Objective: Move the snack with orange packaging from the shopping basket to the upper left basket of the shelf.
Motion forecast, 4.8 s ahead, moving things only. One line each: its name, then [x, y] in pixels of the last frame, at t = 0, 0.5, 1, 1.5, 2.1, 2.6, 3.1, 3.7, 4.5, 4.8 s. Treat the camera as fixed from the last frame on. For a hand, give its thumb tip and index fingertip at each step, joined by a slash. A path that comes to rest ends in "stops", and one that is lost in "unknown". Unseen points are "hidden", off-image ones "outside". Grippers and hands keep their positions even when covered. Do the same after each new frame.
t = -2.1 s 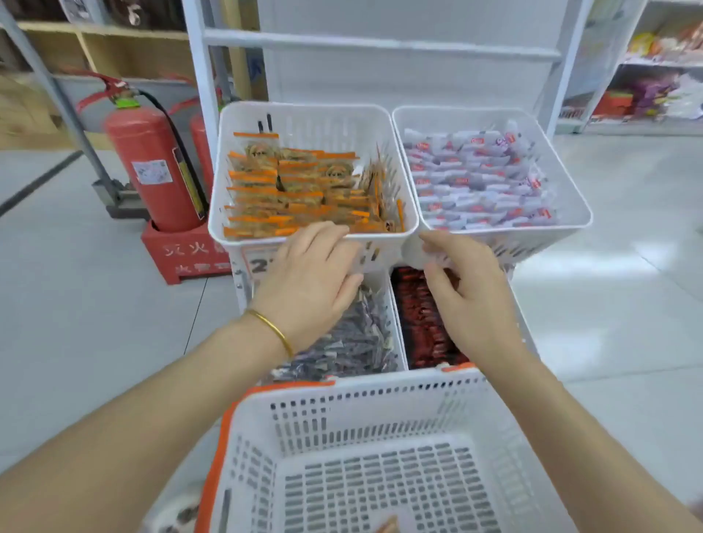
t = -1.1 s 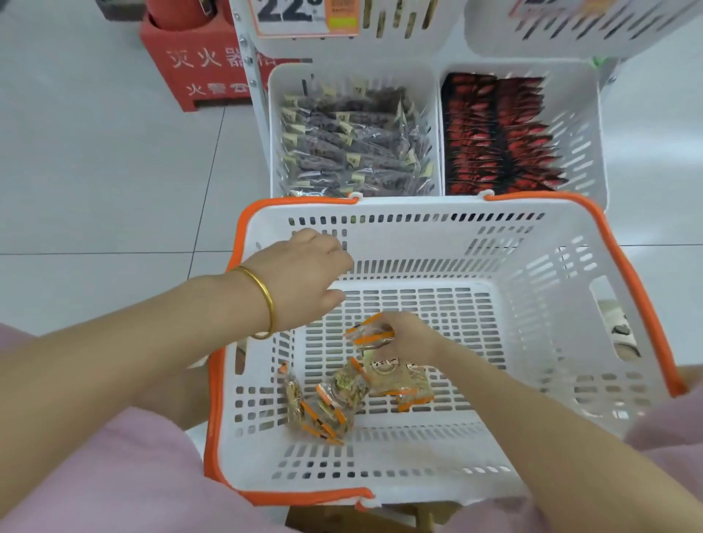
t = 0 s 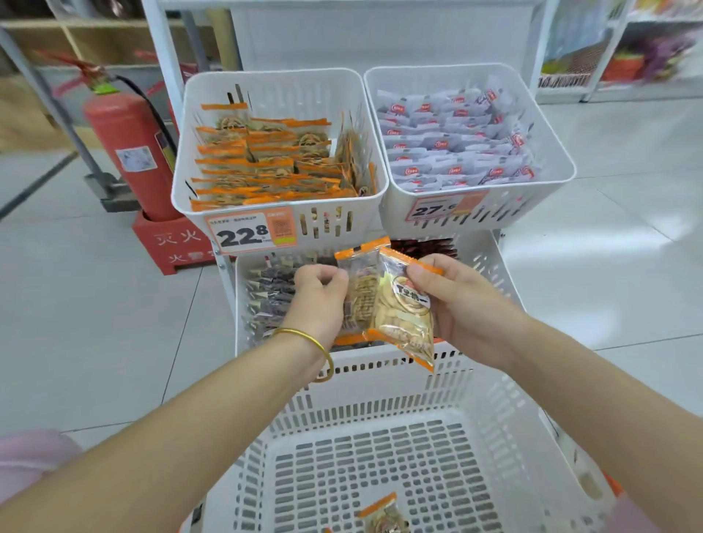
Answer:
orange-edged snack packet: [404, 308] [425, 298] [406, 302] [343, 121] [295, 116] [305, 113] stops
orange-edged snack packet: [360, 292] [370, 288] [381, 295] [332, 123] [295, 121] [306, 123] stops
orange-edged snack packet: [383, 517] [383, 517] [383, 517] [383, 517] [383, 517] [383, 517] [383, 517] [344, 493] [329, 530] outside
left hand: [339, 262]/[340, 277] [363, 260]/[394, 268] [417, 328]/[393, 273] [324, 164]/[289, 124] [308, 160]/[295, 138] [288, 169]/[284, 163] [330, 469]/[336, 425] [307, 470]/[312, 433] [311, 468]/[315, 432] [313, 461]/[317, 426]
right hand: [404, 267]/[413, 280] [429, 250]/[431, 260] [406, 258]/[421, 242] [347, 115]/[355, 97] [301, 116]/[303, 112] [351, 117]/[316, 80] [387, 513]/[372, 477] [354, 476]/[358, 479] outside/[308, 532] [335, 530]/outside

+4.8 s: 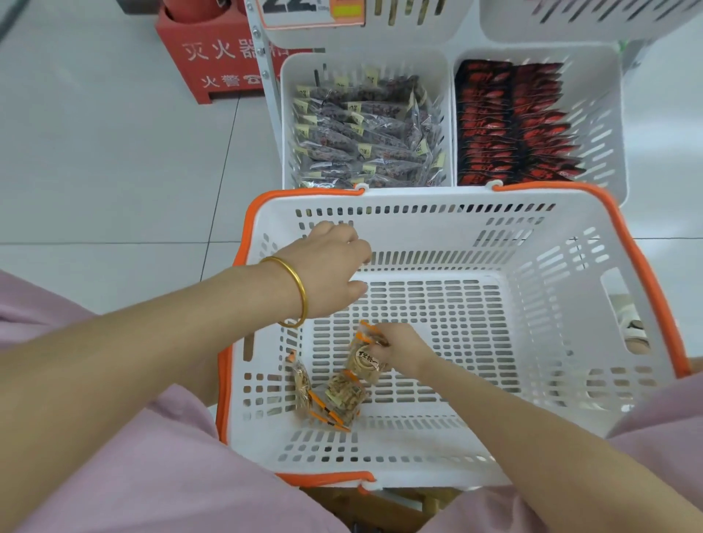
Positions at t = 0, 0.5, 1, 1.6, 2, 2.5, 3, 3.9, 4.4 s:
orange-edged snack packet: [371, 343] [451, 202] [505, 97] outside outside outside outside outside outside
orange-edged snack packet: [364, 356] [434, 203] [446, 87] outside outside outside outside outside outside
left hand: [366, 277]/[370, 250] [426, 213]/[424, 172] [466, 111]/[463, 103] outside outside outside outside outside outside
right hand: [371, 344]/[373, 350] [442, 174]/[432, 170] [500, 123]/[512, 106] outside outside outside outside outside outside

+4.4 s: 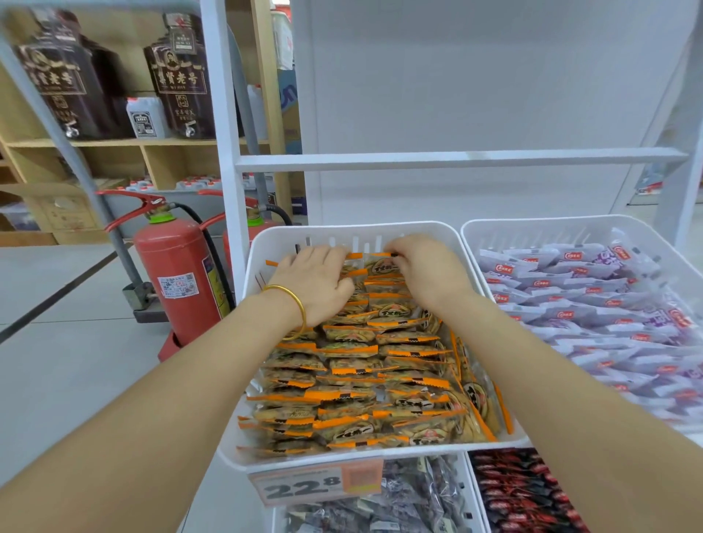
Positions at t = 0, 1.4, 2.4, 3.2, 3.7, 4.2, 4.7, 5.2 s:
pair of orange-edged snack packets: hidden outside outside outside outside [446, 243] [424, 264] [422, 265]
left hand: [347, 272]/[347, 243] outside outside outside outside/[464, 398] [416, 290]/[405, 245] [410, 296]/[394, 257] [408, 293]/[393, 258]
right hand: [403, 254]/[389, 251] outside outside outside outside/[553, 504] [448, 220]/[460, 225] [422, 269]/[432, 224] [419, 271]/[424, 241]

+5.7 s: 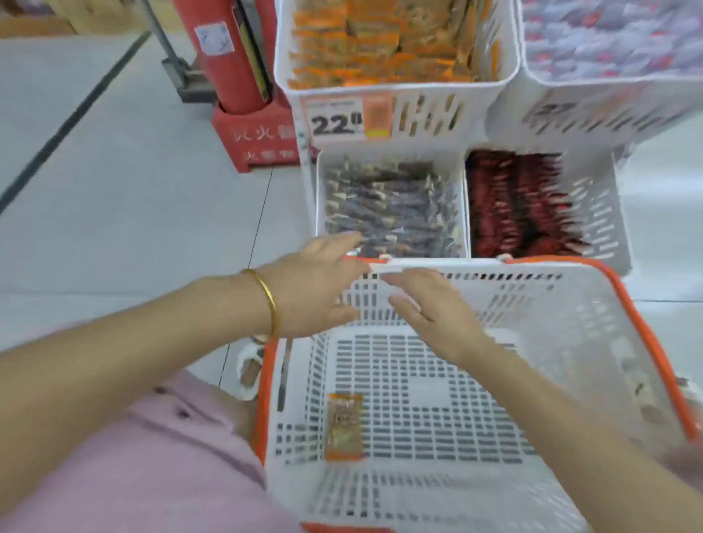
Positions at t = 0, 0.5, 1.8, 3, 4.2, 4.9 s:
orange-edged snack packet: [345, 425] [339, 441] outside outside hidden hidden
left hand: [360, 300]/[371, 258] [316, 378]/[323, 340] outside outside outside outside
right hand: [390, 291]/[379, 272] [343, 426]/[341, 390] outside outside outside outside

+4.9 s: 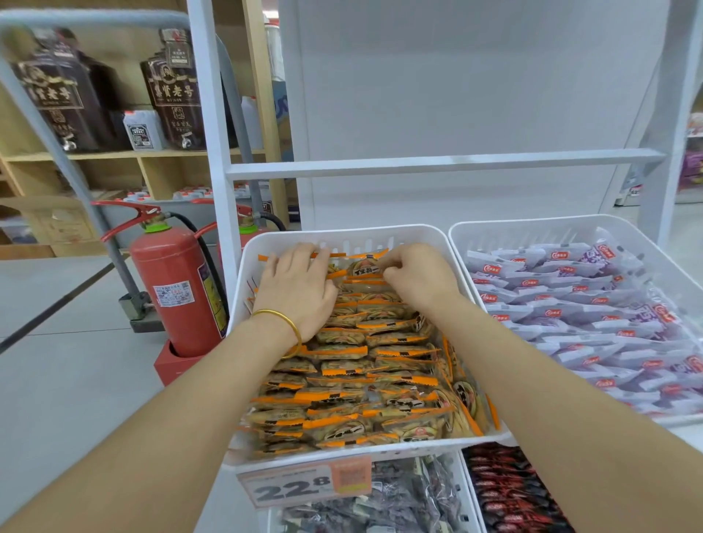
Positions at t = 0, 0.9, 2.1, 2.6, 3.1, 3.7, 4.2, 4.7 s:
left hand: [329, 274]/[327, 239] [361, 273]/[365, 247] [382, 311]/[371, 262] [541, 295]/[515, 249] [540, 289]/[503, 255] [543, 284]/[512, 251] [609, 336]/[577, 293] outside
right hand: [391, 268]/[375, 265] [390, 260]/[390, 261] [408, 291]/[406, 252] [583, 315]/[592, 278] [587, 315]/[591, 281] [604, 266]/[599, 247] [629, 331]/[614, 287] outside

